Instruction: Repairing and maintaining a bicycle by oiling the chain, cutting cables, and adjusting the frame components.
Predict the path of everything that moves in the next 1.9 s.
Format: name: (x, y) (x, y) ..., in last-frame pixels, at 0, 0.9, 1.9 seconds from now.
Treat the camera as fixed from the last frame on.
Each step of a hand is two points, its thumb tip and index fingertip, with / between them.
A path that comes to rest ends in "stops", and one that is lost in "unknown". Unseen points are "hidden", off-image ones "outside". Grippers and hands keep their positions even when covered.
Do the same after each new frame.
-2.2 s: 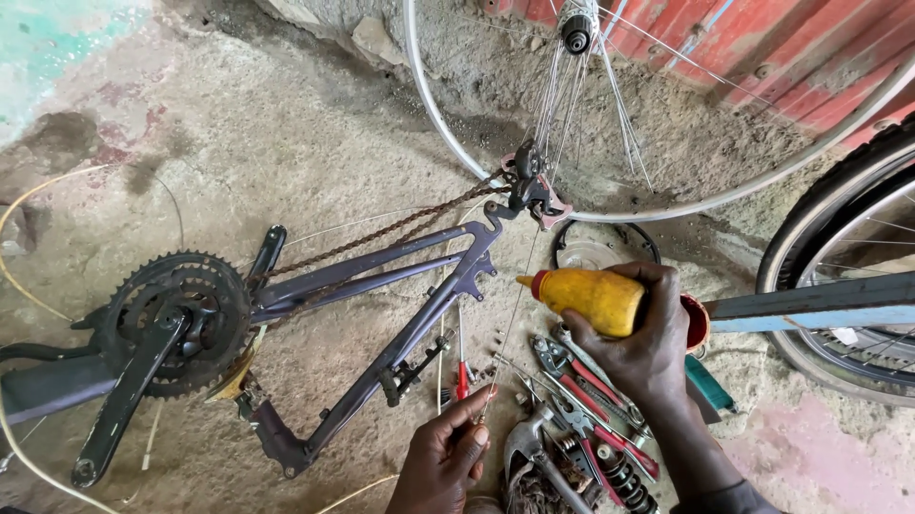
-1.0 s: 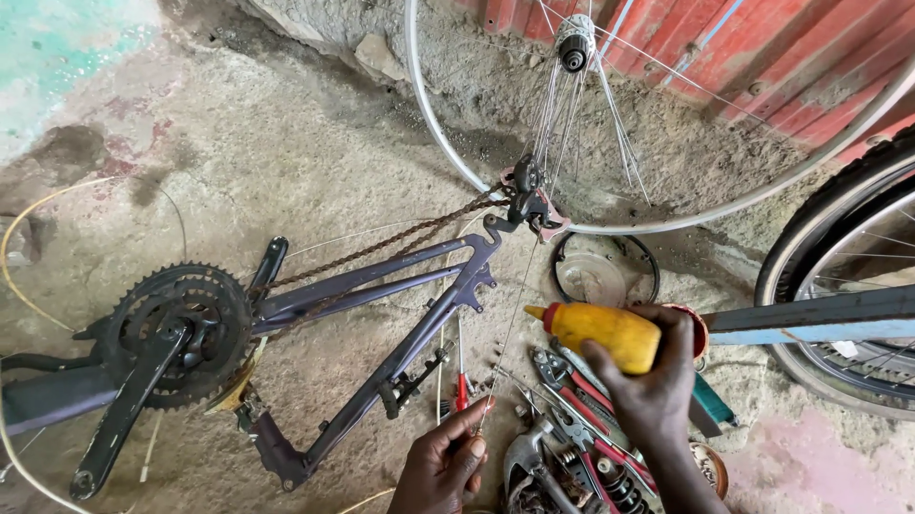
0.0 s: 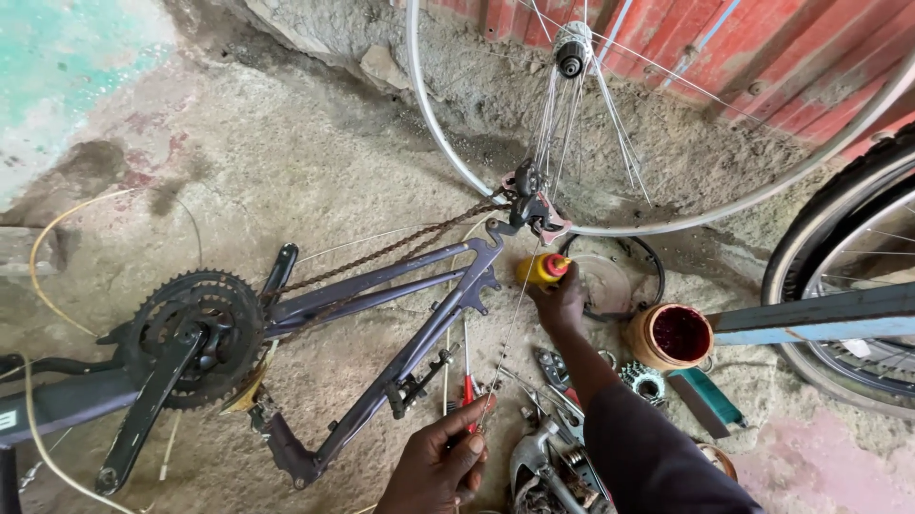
long cream cable housing: (50, 460) (50, 460) outside
left hand: (481, 445)/(490, 404) (492, 450)/(507, 382) outside
right hand: (527, 286)/(556, 263) (477, 481)/(458, 474) (522, 491)/(499, 507)

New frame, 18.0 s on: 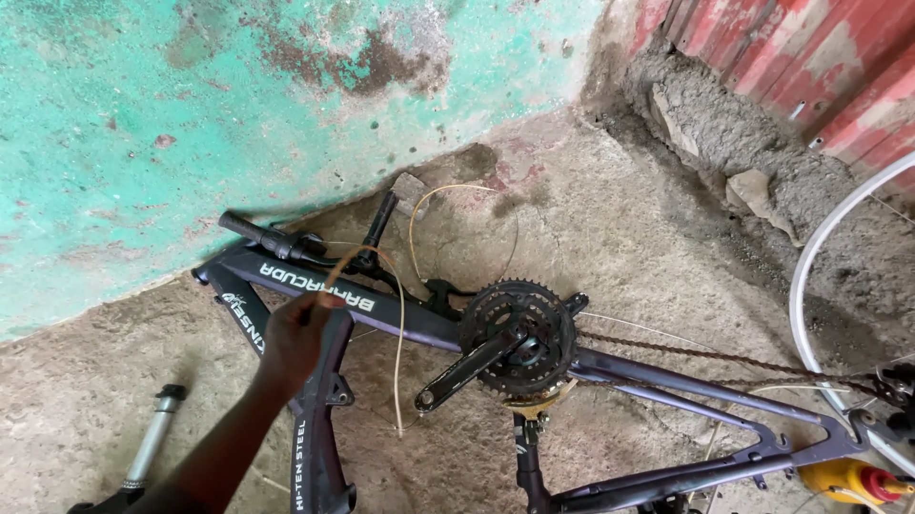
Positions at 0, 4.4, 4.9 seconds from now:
orange cable housing: (343, 264) (492, 265) (492, 265)
left hand: (328, 300)/(347, 307) outside unknown

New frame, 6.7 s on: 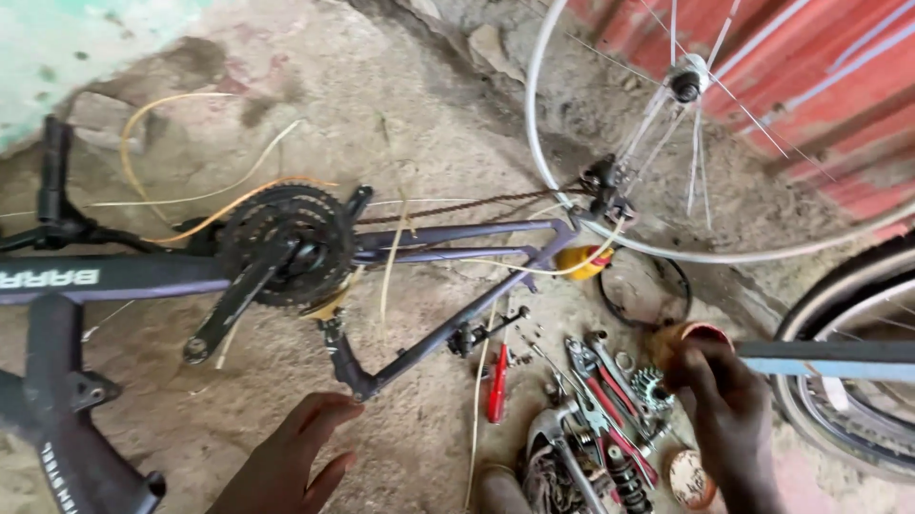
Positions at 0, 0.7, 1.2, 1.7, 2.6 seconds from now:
dark dirty rag: (550, 483) (586, 476) outside outside outside
left hand: (349, 459)/(357, 415) (510, 487)/(509, 457) (582, 489)/(586, 513) outside (583, 512)/outside
right hand: (689, 358)/(674, 357) outside/(577, 480) (599, 484)/outside (628, 497)/(627, 494) (660, 500)/(674, 505)

